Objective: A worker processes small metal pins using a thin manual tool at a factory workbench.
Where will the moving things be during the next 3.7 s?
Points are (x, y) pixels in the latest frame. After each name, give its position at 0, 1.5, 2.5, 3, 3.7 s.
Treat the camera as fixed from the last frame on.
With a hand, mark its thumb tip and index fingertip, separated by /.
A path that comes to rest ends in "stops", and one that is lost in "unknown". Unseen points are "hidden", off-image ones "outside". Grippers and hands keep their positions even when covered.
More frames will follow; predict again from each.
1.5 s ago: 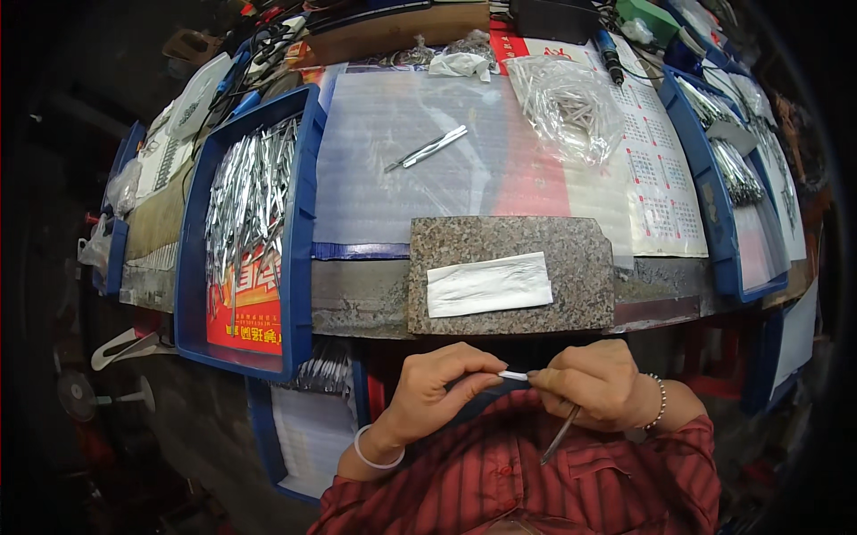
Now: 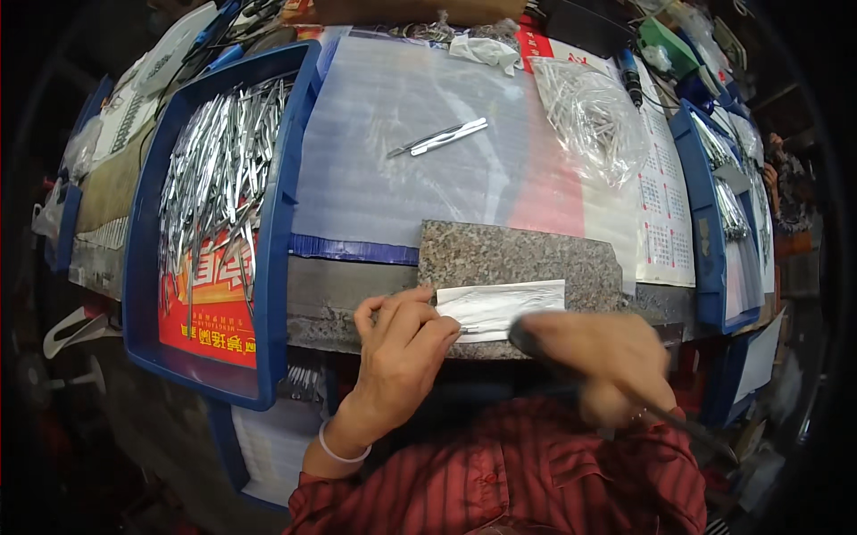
thin dark metal hand tool: (640, 401) (596, 347) (526, 400) (566, 371) (571, 361)
flat silver metal pin: (469, 328) (505, 395) (456, 424) (471, 415) (468, 328)
left hand: (450, 335)/(453, 325) (443, 405)/(446, 405) (432, 432)/(432, 426) (436, 430)/(440, 418) (462, 347)/(468, 332)
right hand: (527, 373)/(533, 339) (560, 379)/(543, 373) (488, 418)/(479, 412) (514, 395)/(504, 389) (505, 364)/(500, 323)

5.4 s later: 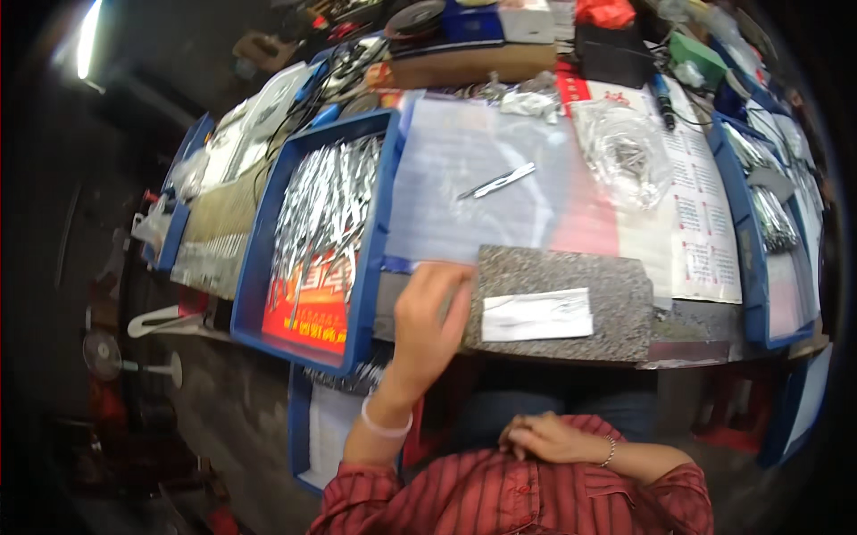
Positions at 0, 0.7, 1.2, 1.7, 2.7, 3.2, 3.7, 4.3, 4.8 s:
thin dark metal hand tool: hidden hidden hidden (631, 327) (610, 210) (598, 175) (633, 384) (578, 446) (579, 461)
flat silver metal pin: (483, 187) (481, 180) hidden hidden (491, 414) (501, 398) (524, 393) (529, 394) (534, 395)
small silver metal strip: hidden hidden hidden hidden hidden hidden (584, 359) (540, 396) (543, 400)
left hand: (465, 283)/(467, 269) (471, 186)/(464, 184) (468, 189)/(465, 183) (558, 392)/(571, 376) (476, 414)/(476, 376) (493, 400)/(496, 376) (505, 375)/(513, 372) (514, 380)/(532, 370) (524, 389)/(533, 380)
right hand: (512, 434)/(506, 443) (538, 445)/(538, 435) (531, 447)/(526, 437) (588, 366)/(582, 347) (635, 174)/(629, 169) (618, 171)/(621, 171) (604, 377)/(603, 355) (558, 415)/(550, 401) (563, 421)/(553, 403)

